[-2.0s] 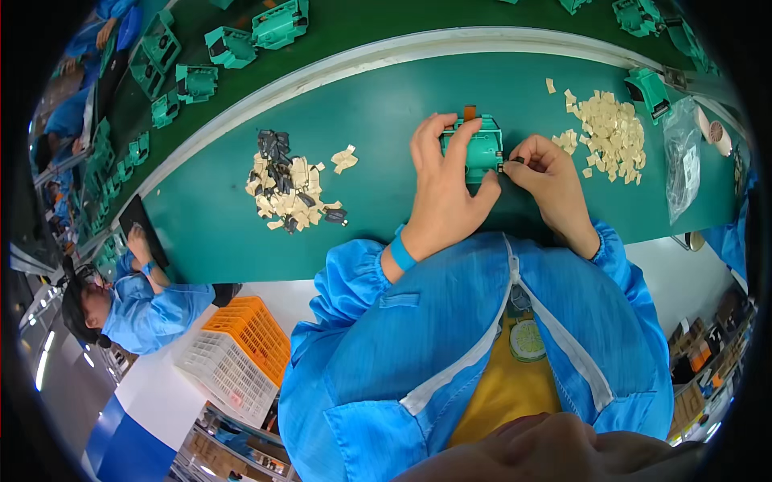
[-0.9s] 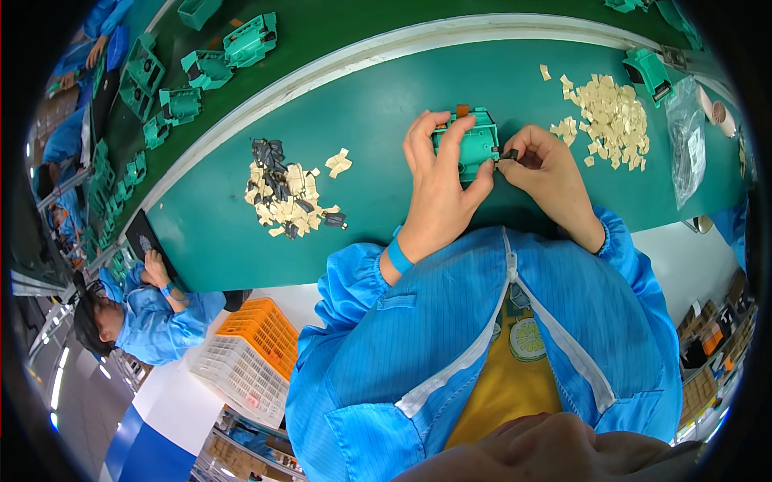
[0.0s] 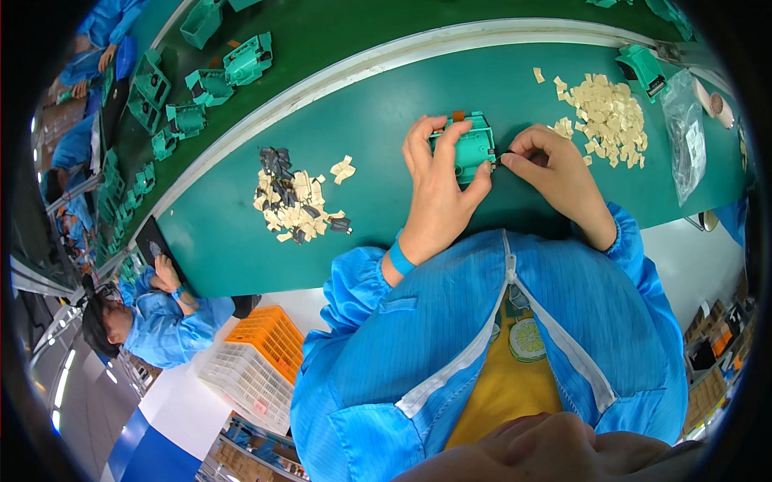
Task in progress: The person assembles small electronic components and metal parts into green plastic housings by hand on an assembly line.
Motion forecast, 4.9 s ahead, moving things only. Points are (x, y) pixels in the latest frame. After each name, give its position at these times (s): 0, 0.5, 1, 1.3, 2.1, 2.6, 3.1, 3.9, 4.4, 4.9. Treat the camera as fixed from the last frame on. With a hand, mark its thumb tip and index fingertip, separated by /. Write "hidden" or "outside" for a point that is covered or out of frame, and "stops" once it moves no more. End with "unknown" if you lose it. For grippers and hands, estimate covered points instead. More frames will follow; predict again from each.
green plastic housing: (468, 147) (488, 154) (503, 154) (502, 154) (509, 161) (366, 104) (266, 56) stops
small black electronic component: (502, 158) (498, 165) (496, 174) (493, 173) (491, 172) hidden hidden hidden hidden hidden
small black electronic component: (344, 174) (344, 174) (344, 174) (344, 174) (344, 174) (349, 168) (355, 163) (350, 174) (340, 175) (395, 159)
left hand: (481, 168)/(467, 125) (487, 180)/(468, 126) (485, 188)/(476, 131) (482, 182)/(476, 131) (481, 182)/(475, 128) (424, 167)/(372, 126) (352, 170)/(341, 164) (338, 179)/(334, 174) (328, 187)/(330, 177) (382, 166)/(367, 158)
right hand: (507, 156)/(517, 156) (507, 161)/(512, 161) (505, 176)/(513, 179) (502, 178)/(514, 180) (508, 167)/(526, 145) (401, 101)/(408, 65) (377, 94)/(372, 62) (355, 173)/(347, 167) (343, 160)/(338, 164) (397, 136)/(400, 142)

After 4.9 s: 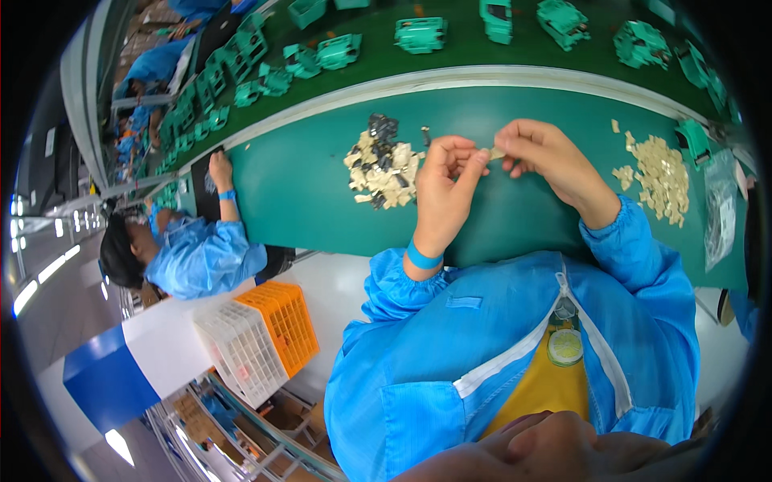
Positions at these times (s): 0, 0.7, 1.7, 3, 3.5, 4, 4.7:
green plastic housing: (562, 22) (562, 22) (562, 22) (562, 22) (562, 22) (521, 13) (559, 156)
small black electronic component: (495, 153) (614, 172) (647, 180) (633, 170) (626, 154) hidden hidden
left hand: (482, 155)/(471, 145) (603, 175)/(610, 166) (642, 185)/(644, 177) (627, 175)/(628, 167) (609, 155)/(610, 151) (579, 198)/(577, 190) (550, 193)/(565, 148)
right hand: (502, 135)/(499, 143) (614, 180)/(603, 171) (651, 186)/(653, 184) (668, 168)/(670, 169) (627, 145)/(630, 163) (517, 36)/outside (593, 185)/(594, 181)

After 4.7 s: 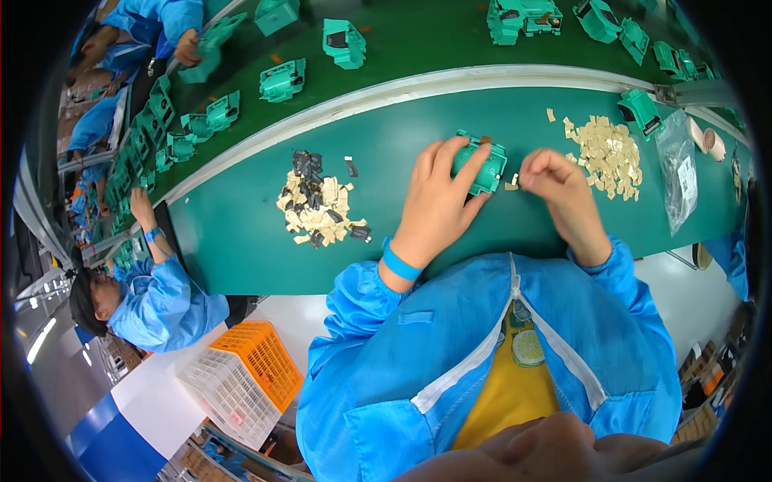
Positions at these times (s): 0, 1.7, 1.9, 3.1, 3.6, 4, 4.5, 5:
green plastic housing: (480, 164) (483, 178) (483, 178) (481, 192) (478, 190) (480, 189) (479, 189) (365, 32)
small black electronic component: hidden (515, 192) (514, 190) (491, 214) (486, 212) (486, 211) (484, 206) hidden
left hand: (481, 197)/(487, 150) (488, 201)/(477, 160) (490, 202)/(476, 159) (475, 220)/(464, 174) (473, 218)/(461, 174) (476, 218)/(465, 174) (474, 214)/(462, 171) (395, 43)/(361, 19)
right hand: (524, 181)/(525, 176) (507, 199)/(517, 199) (513, 197)/(520, 198) (500, 213)/(503, 214) (497, 210)/(503, 211) (496, 209)/(504, 212) (496, 195)/(510, 184) (527, 173)/(526, 172)

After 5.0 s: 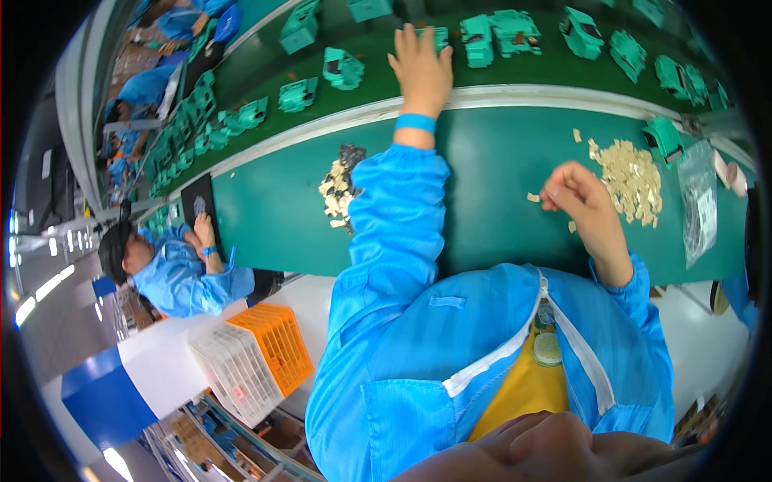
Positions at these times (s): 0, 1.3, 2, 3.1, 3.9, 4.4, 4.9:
small black electronic component: hidden hidden (591, 186) (612, 178) (635, 182) (632, 190) (626, 175)
left hand: (456, 54)/(428, 27) (416, 151)/(411, 148) (579, 188)/(579, 181) (608, 170)/(601, 169) (621, 186)/(621, 183) (617, 191)/(622, 184) (612, 179)/(617, 171)
right hand: (557, 190)/(557, 189) (530, 204)/(530, 194) (600, 189)/(591, 184) (641, 187)/(637, 180) (635, 191)/(638, 183) (630, 196)/(632, 192) (654, 178)/(656, 178)

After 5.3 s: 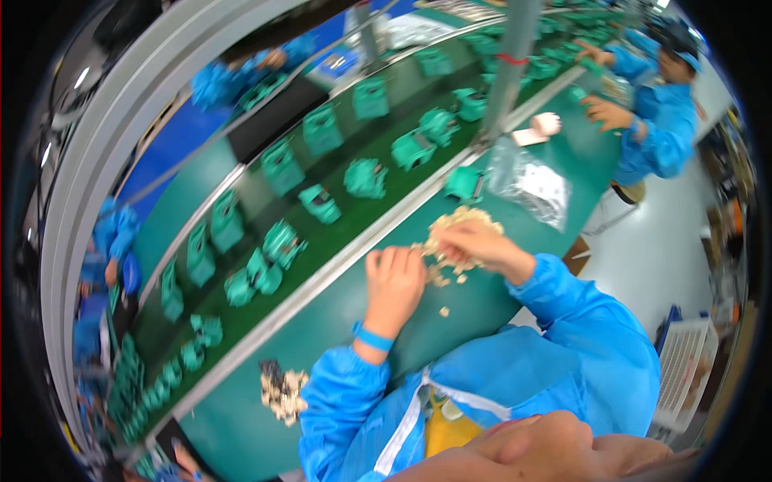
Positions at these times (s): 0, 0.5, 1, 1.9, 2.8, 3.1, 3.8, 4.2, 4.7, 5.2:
green plastic housing: (283, 243) (283, 243) (284, 240) (283, 242) (275, 253) (292, 247) (412, 292) (425, 291) (434, 284) (434, 284)
green plastic housing: (320, 202) (320, 202) (320, 202) (303, 191) (321, 209) stops
small black electronic component: (438, 250) (437, 248) (479, 218) (482, 227) (460, 237) (458, 237) (454, 242) (458, 245) (436, 282) (432, 280)
left hand: (420, 263)/(420, 252) (427, 260)/(431, 249) (330, 227)/(305, 215) (325, 190)/(303, 177) (296, 232)/(281, 228) (303, 241)/(285, 234) (417, 302)/(401, 282) (426, 294)/(406, 277) (432, 290)/(423, 276) (428, 288)/(417, 273)
right hand: (438, 237)/(445, 246) (438, 243)/(446, 253) (487, 216)/(481, 224) (491, 223)/(492, 231) (468, 231)/(467, 238) (467, 235)/(463, 242) (462, 241)/(458, 246) (461, 249)/(456, 253) (448, 289)/(444, 282) (440, 282)/(442, 265)

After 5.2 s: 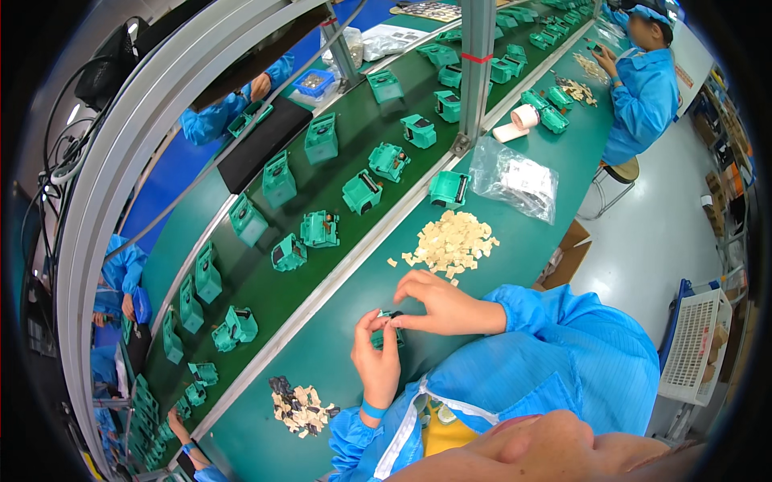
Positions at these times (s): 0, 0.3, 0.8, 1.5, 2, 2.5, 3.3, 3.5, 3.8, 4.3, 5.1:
green plastic housing: (385, 331) (385, 331) (373, 325) (378, 328) (396, 336) (404, 327) (405, 325) (405, 325) (405, 323) (405, 326) (397, 333)
small black electronic component: (392, 316) (400, 312) (400, 291) (406, 304) (414, 306) (430, 317) (434, 314) (435, 313) (435, 312) (425, 323) (413, 334)
left hand: (390, 323)/(377, 311) (380, 329)/(364, 317) (405, 339)/(360, 323) (406, 336)/(364, 315) (391, 357)/(369, 327) (423, 341)/(398, 310) (416, 336)/(407, 311) (416, 336)/(406, 311) (416, 333)/(407, 310) (415, 335)/(406, 312) (416, 349)/(391, 320)
right hand: (398, 319)/(400, 301) (402, 311)/(406, 308) (409, 300)/(403, 290) (409, 299)/(409, 300) (416, 301)/(417, 301) (429, 321)/(433, 317) (428, 325)/(432, 320) (428, 325)/(432, 320) (428, 324)/(432, 319) (426, 320)/(433, 309) (416, 331)/(422, 329)

